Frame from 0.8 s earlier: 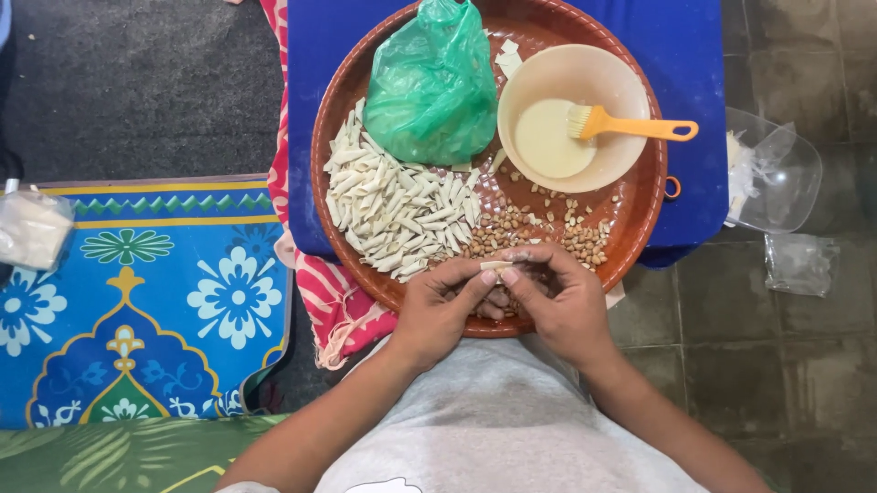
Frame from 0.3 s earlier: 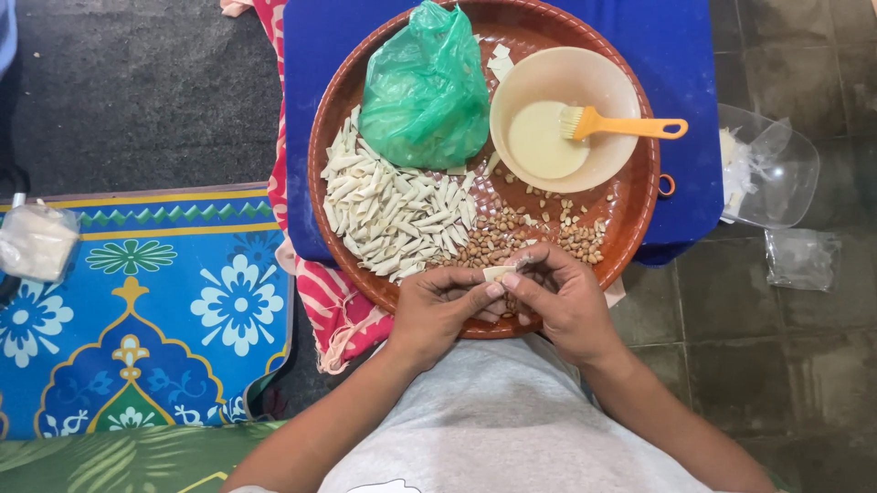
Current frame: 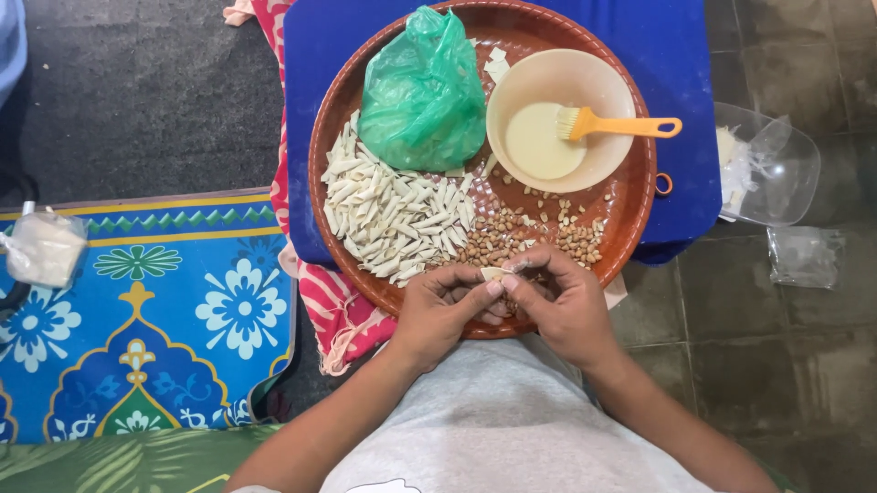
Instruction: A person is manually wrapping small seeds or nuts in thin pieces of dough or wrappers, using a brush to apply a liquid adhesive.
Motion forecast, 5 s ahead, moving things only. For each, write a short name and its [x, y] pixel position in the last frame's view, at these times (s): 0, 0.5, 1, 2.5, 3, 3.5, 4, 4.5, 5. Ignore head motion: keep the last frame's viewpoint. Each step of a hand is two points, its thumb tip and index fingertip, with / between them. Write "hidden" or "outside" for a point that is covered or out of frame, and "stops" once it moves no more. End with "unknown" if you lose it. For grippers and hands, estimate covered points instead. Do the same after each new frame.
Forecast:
orange pastry brush: [612, 126] [612, 126] [607, 134] [636, 164] [646, 141] [625, 145] [608, 161] [624, 142] [624, 142]
small dough wrapper: [495, 274] [491, 269] [499, 156] [546, 112] [552, 120] [549, 118] [547, 98] [544, 147] [545, 191]
left hand: [494, 286]/[490, 280] [490, 274]/[486, 268] [495, 170]/[490, 166] [535, 123]/[528, 121] [545, 131]/[534, 127] [544, 128]/[533, 125] [544, 114]/[534, 109] [544, 156]/[536, 157] [539, 203]/[537, 203]
right hand: [506, 282]/[507, 266] [519, 270]/[519, 249] [632, 142]/[642, 125] [650, 175]/[637, 159] [662, 164]/[648, 145] [643, 163]/[631, 147] [630, 173]/[621, 160] [629, 174]/[649, 164] [546, 214]/[555, 196]

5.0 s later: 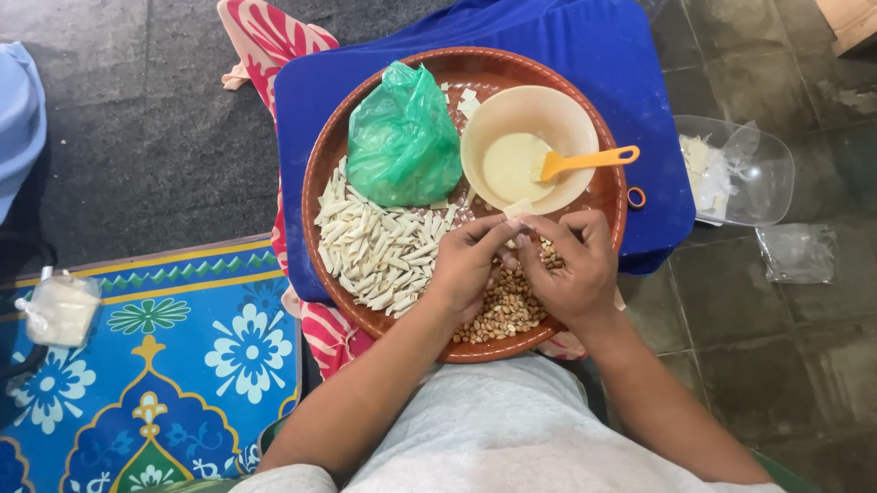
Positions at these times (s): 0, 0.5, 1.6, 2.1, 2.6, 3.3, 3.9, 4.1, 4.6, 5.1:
small dough wrapper: [518, 211] [520, 218] [526, 223] [524, 223] [519, 221] [515, 227] [514, 224] [519, 220] [523, 221] [528, 232]
left hand: [515, 222]/[515, 223] [512, 235]/[515, 226] [519, 234]/[520, 225] [518, 230]/[516, 223] [519, 231]/[512, 223] [518, 236]/[509, 231] [518, 231]/[510, 227] [521, 230]/[514, 225] [525, 234]/[519, 227] [526, 240]/[524, 237]
right hand: [520, 232]/[525, 215] [527, 227]/[527, 219] [529, 230]/[539, 220] [532, 232]/[537, 226] [529, 238]/[526, 216] [527, 238]/[523, 219] [530, 246]/[521, 219] [532, 249]/[527, 217] [543, 252]/[532, 224] [554, 243]/[543, 233]

